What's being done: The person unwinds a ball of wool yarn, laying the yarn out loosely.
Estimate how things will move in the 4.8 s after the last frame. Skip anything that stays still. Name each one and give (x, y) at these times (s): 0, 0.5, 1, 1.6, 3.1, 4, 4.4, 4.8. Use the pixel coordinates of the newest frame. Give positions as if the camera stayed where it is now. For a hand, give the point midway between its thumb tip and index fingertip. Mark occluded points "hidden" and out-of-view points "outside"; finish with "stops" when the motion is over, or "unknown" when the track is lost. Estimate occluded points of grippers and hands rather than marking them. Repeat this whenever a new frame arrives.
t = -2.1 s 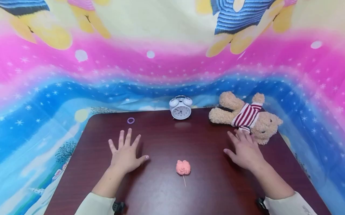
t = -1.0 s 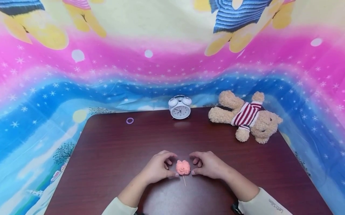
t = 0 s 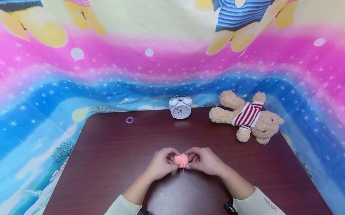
peach-pink ball of yarn: (181, 160) (184, 160) (185, 160) (183, 161) (172, 149) (159, 143) (149, 141) (139, 140)
left hand: (175, 161) (177, 159) (178, 160) (176, 160) (165, 149) (152, 144) (142, 143) (132, 142)
right hand: (183, 161) (186, 157) (184, 157) (185, 156) (192, 173) (215, 178) (230, 169) (245, 161)

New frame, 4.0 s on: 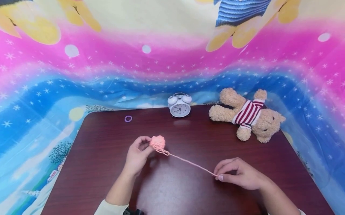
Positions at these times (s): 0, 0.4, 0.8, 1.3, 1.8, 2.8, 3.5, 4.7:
peach-pink ball of yarn: (158, 143) (147, 141) (137, 140) (129, 140) (122, 140) (119, 141) (121, 141) (128, 143)
left hand: (150, 144) (141, 142) (130, 142) (122, 142) (118, 139) (117, 137) (117, 138) (124, 141)
right hand: (215, 178) (230, 169) (245, 161) (257, 157) (260, 156) (262, 149) (257, 151) (220, 141)

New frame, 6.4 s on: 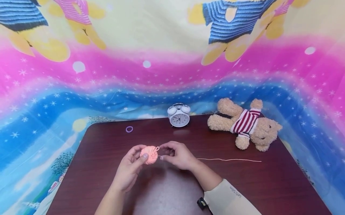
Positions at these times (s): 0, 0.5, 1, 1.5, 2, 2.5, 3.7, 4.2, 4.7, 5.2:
peach-pink ball of yarn: (149, 155) (148, 156) (143, 154) (140, 154) (137, 155) (135, 155) (126, 155) (121, 155) (117, 156) (114, 157)
left hand: (145, 151) (143, 152) (138, 150) (136, 151) (133, 151) (130, 151) (121, 152) (117, 153) (113, 153) (109, 155)
right hand: (158, 152) (150, 155) (151, 154) (161, 152) (176, 147) (188, 142) (219, 138) (237, 141) (254, 142) (266, 143)

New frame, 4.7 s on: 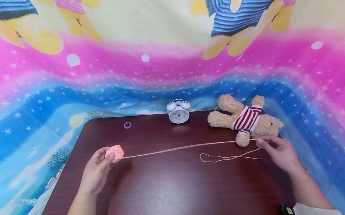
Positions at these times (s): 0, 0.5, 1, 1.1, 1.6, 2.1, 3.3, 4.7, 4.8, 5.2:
peach-pink ball of yarn: (115, 153) (111, 155) (108, 156) (107, 156) (105, 156) (109, 155) (120, 153) (132, 154) (133, 154) (140, 153)
left hand: (110, 151) (106, 152) (103, 152) (101, 153) (100, 153) (104, 152) (115, 150) (127, 151) (129, 150) (135, 150)
right hand: (256, 140) (267, 141) (276, 142) (276, 142) (270, 145) (254, 146) (222, 147) (162, 152) (158, 152) (147, 156)

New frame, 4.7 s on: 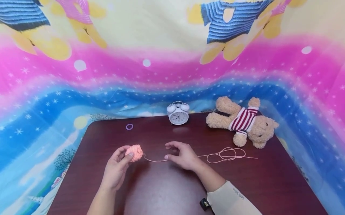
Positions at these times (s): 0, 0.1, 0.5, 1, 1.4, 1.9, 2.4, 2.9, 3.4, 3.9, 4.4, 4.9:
peach-pink ball of yarn: (134, 153) (135, 153) (141, 152) (140, 152) (137, 152) (133, 153) (131, 152) (127, 152) (124, 152) (121, 152) (119, 153) (116, 153)
left hand: (130, 150) (131, 149) (137, 149) (136, 148) (133, 149) (128, 149) (126, 149) (123, 149) (120, 149) (116, 150) (114, 150) (111, 150)
right hand: (163, 151) (159, 151) (149, 154) (152, 154) (162, 150) (174, 144) (186, 140) (198, 139) (211, 140) (225, 141) (240, 141) (251, 141)

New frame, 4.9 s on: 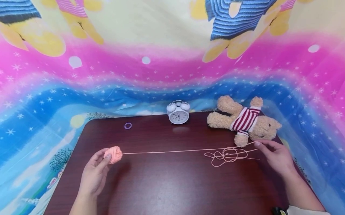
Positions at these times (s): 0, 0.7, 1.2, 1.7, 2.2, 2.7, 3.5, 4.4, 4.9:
peach-pink ball of yarn: (113, 155) (105, 156) (103, 156) (108, 156) (115, 155) (120, 154) (126, 153) (150, 153) (158, 153)
left hand: (108, 151) (99, 154) (98, 154) (103, 153) (109, 153) (114, 151) (121, 150) (145, 150) (153, 150)
right hand: (253, 142) (271, 144) (273, 147) (250, 148) (232, 149) (223, 148) (206, 146) (168, 157) (159, 163)

